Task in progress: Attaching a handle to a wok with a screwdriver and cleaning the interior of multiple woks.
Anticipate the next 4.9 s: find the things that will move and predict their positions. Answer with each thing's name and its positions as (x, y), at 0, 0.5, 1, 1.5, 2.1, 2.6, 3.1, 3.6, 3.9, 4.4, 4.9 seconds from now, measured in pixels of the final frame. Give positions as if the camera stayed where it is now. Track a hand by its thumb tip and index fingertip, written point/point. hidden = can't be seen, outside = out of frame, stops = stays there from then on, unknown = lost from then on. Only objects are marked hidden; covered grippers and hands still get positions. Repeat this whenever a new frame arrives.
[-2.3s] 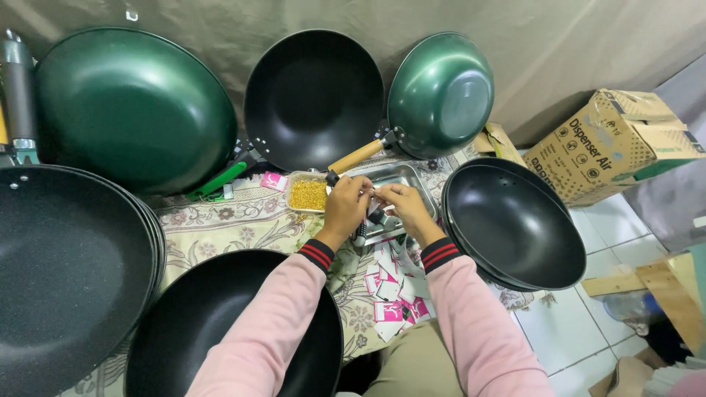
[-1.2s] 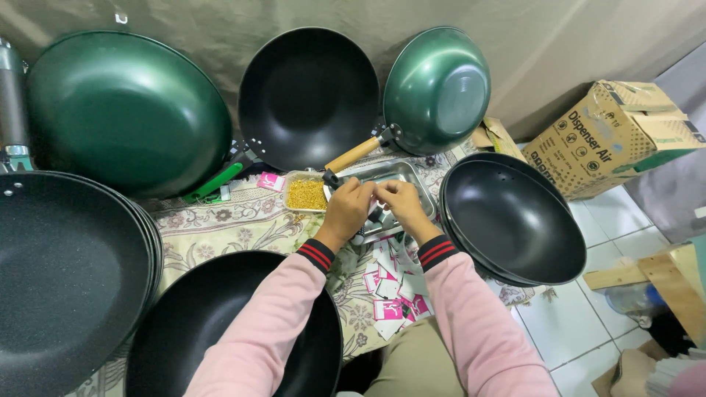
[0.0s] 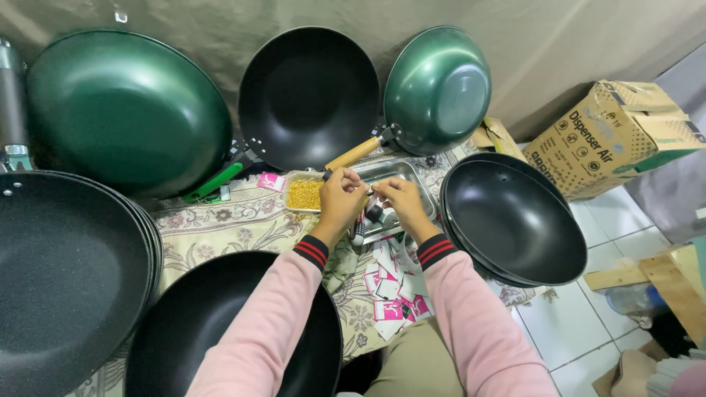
left hand: (367, 190)/(358, 183) (366, 188)/(360, 182) (368, 187)/(359, 181) (368, 193)/(364, 185) (365, 190)/(365, 183) (366, 192)/(359, 181) (364, 190)/(361, 182) (367, 184)/(367, 185) (370, 181)/(370, 186) (375, 181)/(374, 189) (378, 183)/(374, 183)

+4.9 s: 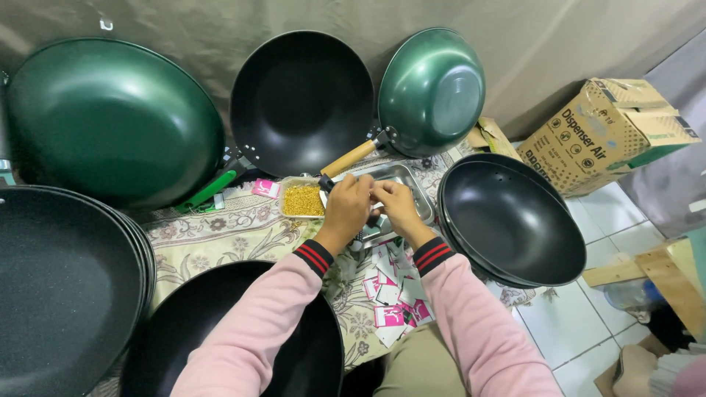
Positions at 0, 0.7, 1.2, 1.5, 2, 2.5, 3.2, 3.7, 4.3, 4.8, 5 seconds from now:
left hand: (374, 188)/(370, 188) (361, 193)/(360, 186) (362, 193)/(361, 184) (366, 196)/(367, 189) (372, 202)/(363, 182) (366, 195)/(366, 191) stops

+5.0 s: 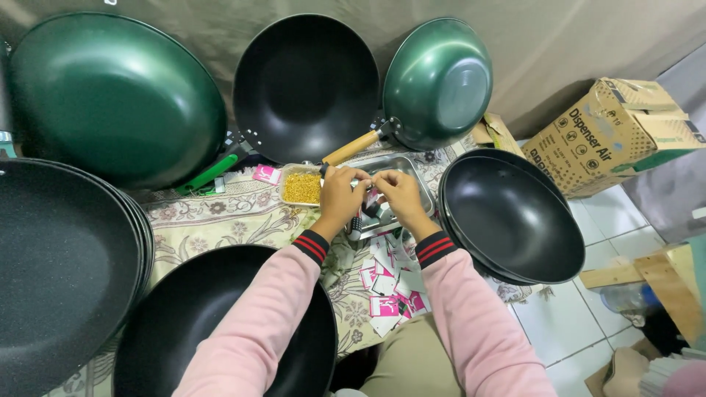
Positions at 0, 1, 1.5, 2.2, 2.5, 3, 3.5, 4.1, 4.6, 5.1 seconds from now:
black wok with wooden handle: (226, 326) (227, 325) (228, 323) (225, 340) (229, 343) (253, 323) (249, 319) (250, 319) stops
crumpled pale green cloth: (339, 256) (339, 256) (339, 256) (339, 256) (339, 256) (339, 256) hidden hidden (353, 245) (386, 176)
left hand: (370, 183)/(367, 183) (369, 183)/(367, 185) (371, 183)/(368, 186) (348, 226)/(337, 203) (329, 258)/(319, 241) (341, 234)/(332, 218) (344, 254)/(322, 219) (339, 272)/(319, 224) (335, 269)/(321, 226) (332, 272)/(323, 226)
right hand: (375, 182)/(372, 182) (375, 180)/(372, 182) (378, 179)/(375, 184) (385, 173)/(385, 176) (366, 212)/(353, 196) (378, 199)/(378, 181) (337, 250)/(333, 242) (338, 265)/(336, 250) (367, 256)/(353, 237) (390, 189)/(409, 159)

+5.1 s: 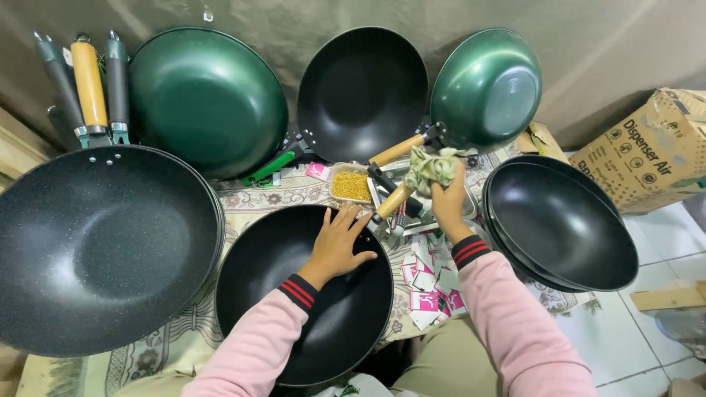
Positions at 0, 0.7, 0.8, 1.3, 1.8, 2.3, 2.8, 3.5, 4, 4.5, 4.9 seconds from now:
black wok with wooden handle: (304, 293) (305, 294) (304, 294) (304, 292) (329, 256) stops
crumpled pale green cloth: (431, 170) (394, 189) (413, 180) (384, 205) (413, 186) (397, 202) (390, 192) (405, 179) (438, 161) (394, 182) (372, 207)
small metal eye screw: hidden hidden hidden hidden (460, 159) (456, 155) (452, 151) stops
left hand: (376, 255)/(370, 214) (373, 257)/(368, 215) (374, 257)/(369, 214) (367, 257)/(363, 202) (308, 225)/(295, 182) (307, 224)/(294, 181) (305, 224)/(291, 182) (307, 224)/(290, 181) (306, 223)/(290, 181) (303, 223)/(290, 182) (290, 234)/(284, 192)
right hand: (433, 183)/(454, 156) (398, 194)/(394, 181) (416, 187)/(412, 170) (394, 213)/(381, 197) (420, 196)/(410, 181) (402, 210)/(385, 196) (395, 201)/(386, 180) (407, 188)/(408, 172) (440, 154)/(438, 147) (381, 195)/(387, 189) (362, 233)/(356, 219)

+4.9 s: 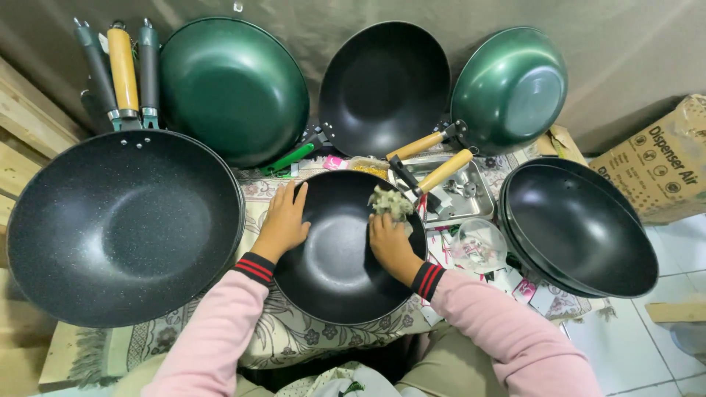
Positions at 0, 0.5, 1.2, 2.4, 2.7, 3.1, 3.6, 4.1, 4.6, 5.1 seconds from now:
crumpled pale green cloth: (390, 204) (320, 251) (308, 208) (305, 217) (333, 297) (383, 193) (305, 189) (328, 179) (369, 279) (293, 217)
left hand: (307, 226)/(304, 185) (300, 234)/(295, 199) (292, 239)/(299, 195) (302, 228)/(292, 191) (307, 226)/(289, 192) (309, 226)/(289, 192) (313, 231)/(282, 188) (316, 233)/(288, 190) (313, 229)/(288, 190) (313, 238)/(285, 192)
right hand: (378, 230)/(373, 216) (311, 277)/(293, 256) (304, 217)/(302, 195) (298, 259)/(286, 231) (337, 304)/(325, 301) (385, 212)/(379, 198) (315, 211)/(296, 179) (343, 195)/(318, 172) (359, 295)/(365, 289) (275, 227)/(285, 207)

